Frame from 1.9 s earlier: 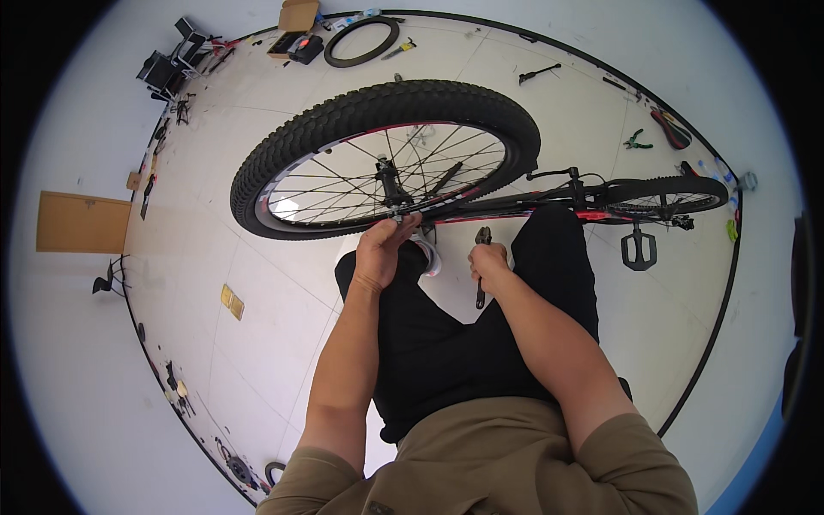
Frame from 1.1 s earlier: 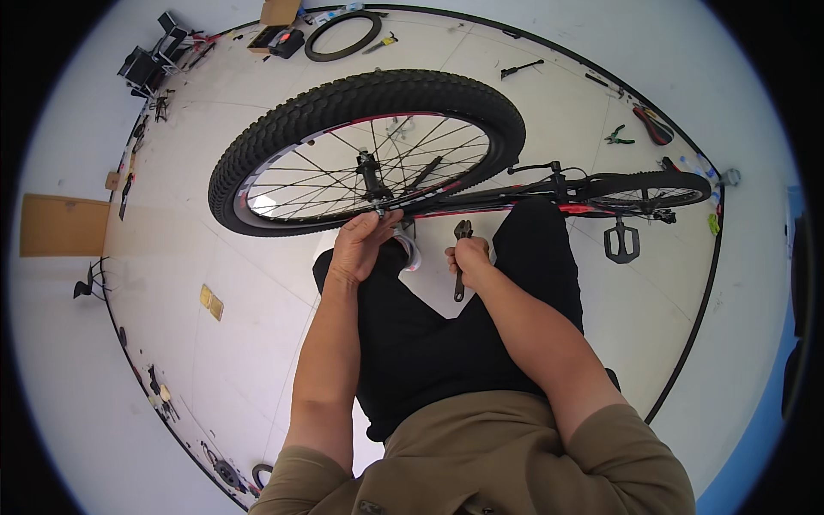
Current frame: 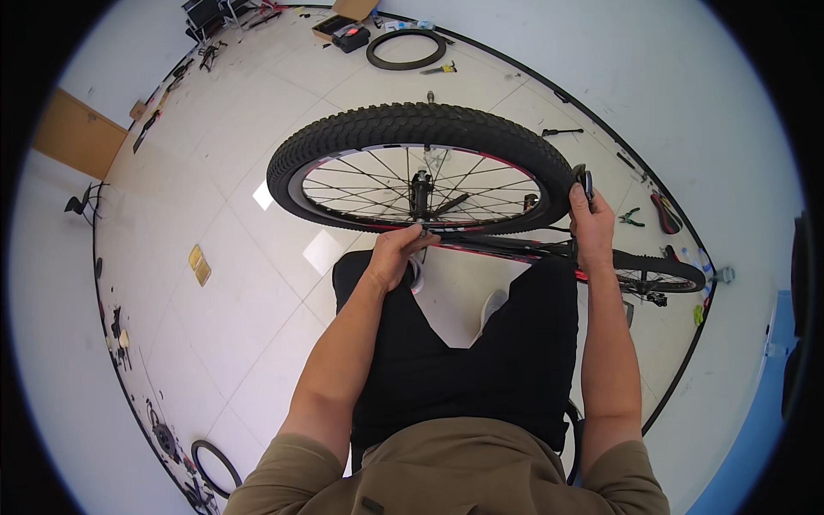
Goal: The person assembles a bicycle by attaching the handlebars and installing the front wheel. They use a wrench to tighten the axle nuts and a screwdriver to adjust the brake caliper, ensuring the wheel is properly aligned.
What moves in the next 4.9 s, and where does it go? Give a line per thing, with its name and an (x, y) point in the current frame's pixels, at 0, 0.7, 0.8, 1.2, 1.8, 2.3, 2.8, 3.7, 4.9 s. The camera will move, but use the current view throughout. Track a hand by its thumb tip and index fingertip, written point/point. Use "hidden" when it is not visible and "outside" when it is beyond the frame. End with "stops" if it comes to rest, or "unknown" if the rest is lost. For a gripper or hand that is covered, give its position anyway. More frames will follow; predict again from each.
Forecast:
adjustable wrench: (585, 191) (583, 225) (580, 227) (576, 237) (562, 340) (552, 331) (548, 330) (548, 328) hidden
right hand: (573, 183)/(570, 198) (573, 217)/(567, 230) (572, 220)/(566, 232) (552, 238)/(561, 233) (575, 319)/(570, 293) (562, 308)/(558, 286) (555, 307)/(550, 288) (556, 306)/(548, 289) unknown

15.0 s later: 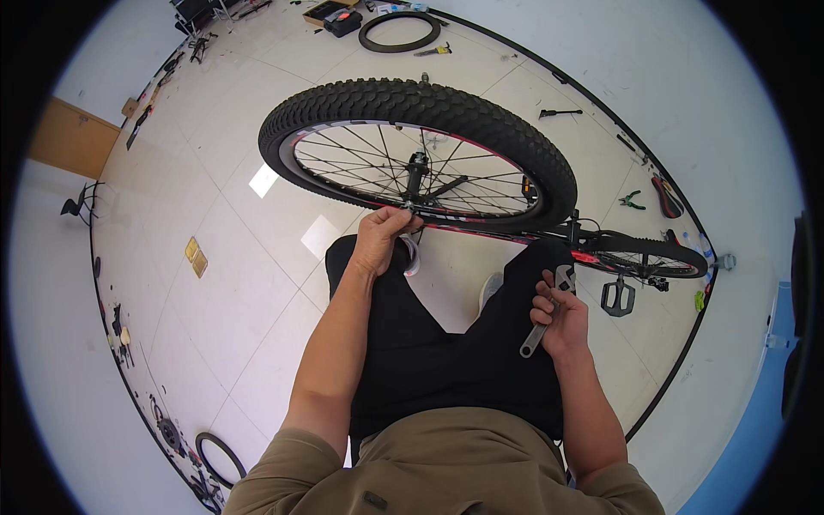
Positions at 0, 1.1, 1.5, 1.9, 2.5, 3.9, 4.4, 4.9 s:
adjustable wrench: (547, 312) (550, 309) (550, 309) (661, 220) hidden (466, 155) (446, 152) (452, 161)
silver axle nut: (407, 209) (407, 211) (407, 210) (410, 209) (418, 217) stops
left hand: (408, 212)/(410, 218) (409, 214)/(416, 219) (410, 213)/(414, 219) (411, 216)/(417, 223) (422, 223)/(426, 229) stops

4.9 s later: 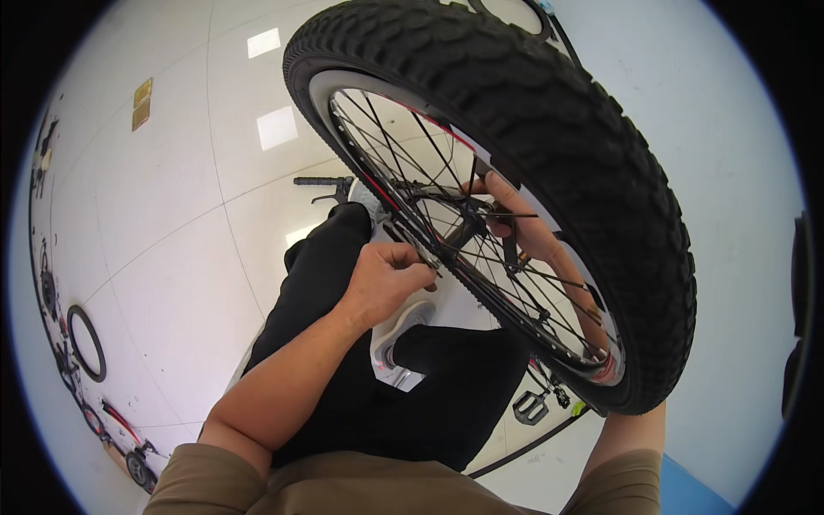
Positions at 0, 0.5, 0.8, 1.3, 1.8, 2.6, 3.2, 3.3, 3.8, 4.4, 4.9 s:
adjustable wrench: (506, 228) (503, 217) (500, 213) (499, 213) (495, 212) (510, 216) (508, 216) (510, 217) (513, 218) (645, 280) (617, 352)
left hand: (429, 272)/(429, 278) (428, 275)/(426, 281) (429, 273)/(427, 281) (429, 273)/(428, 280) (430, 274)/(428, 281) (428, 273)/(425, 281) (427, 273)/(425, 280) (428, 272)/(425, 280) (427, 272)/(426, 278) (415, 257)/(421, 272) (387, 246)/(396, 232)
right hand: (486, 180)/(463, 191) (488, 180)/(468, 187) (484, 182)/(468, 178) (479, 182)/(463, 191) (485, 188)/(466, 190) (491, 195)/(494, 205) (490, 183)/(494, 204) (489, 187)/(496, 206) (494, 195)/(502, 211) (625, 286)/(613, 280) (580, 338)/(611, 341)

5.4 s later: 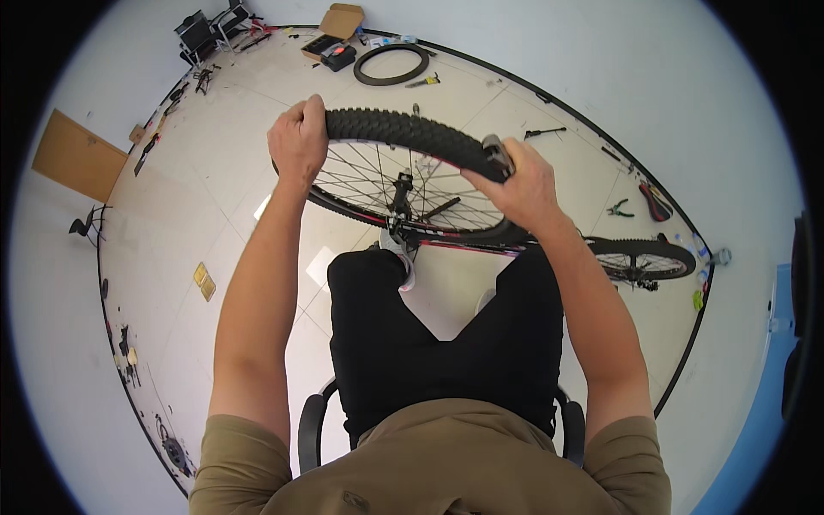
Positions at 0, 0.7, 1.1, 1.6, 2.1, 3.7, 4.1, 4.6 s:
adjustable wrench: (500, 158) (610, 237) (604, 288) (564, 294) (596, 281) (595, 296) (604, 311) (605, 312)
bicycle front wheel with knobby tire: (403, 183) (385, 193) (383, 193) (406, 185) (402, 181) (401, 172) stops
black bicycle pedal: (598, 301) (598, 301) (602, 300) (564, 296) (592, 298) (592, 312) stops
left hand: (313, 101)/(317, 114) (262, 130)/(272, 145) (266, 122)/(276, 137) (423, 161)/(395, 113) (407, 152)/(373, 113) (382, 138)/(343, 116) (412, 138)/(376, 105) (403, 138)/(365, 110)
right hand: (469, 178)/(498, 161) (601, 231)/(602, 232) (603, 278)/(605, 282) (556, 275)/(556, 282) (587, 277)/(588, 284) (585, 289)/(587, 294) (598, 287)/(600, 294) (602, 285)/(602, 291)

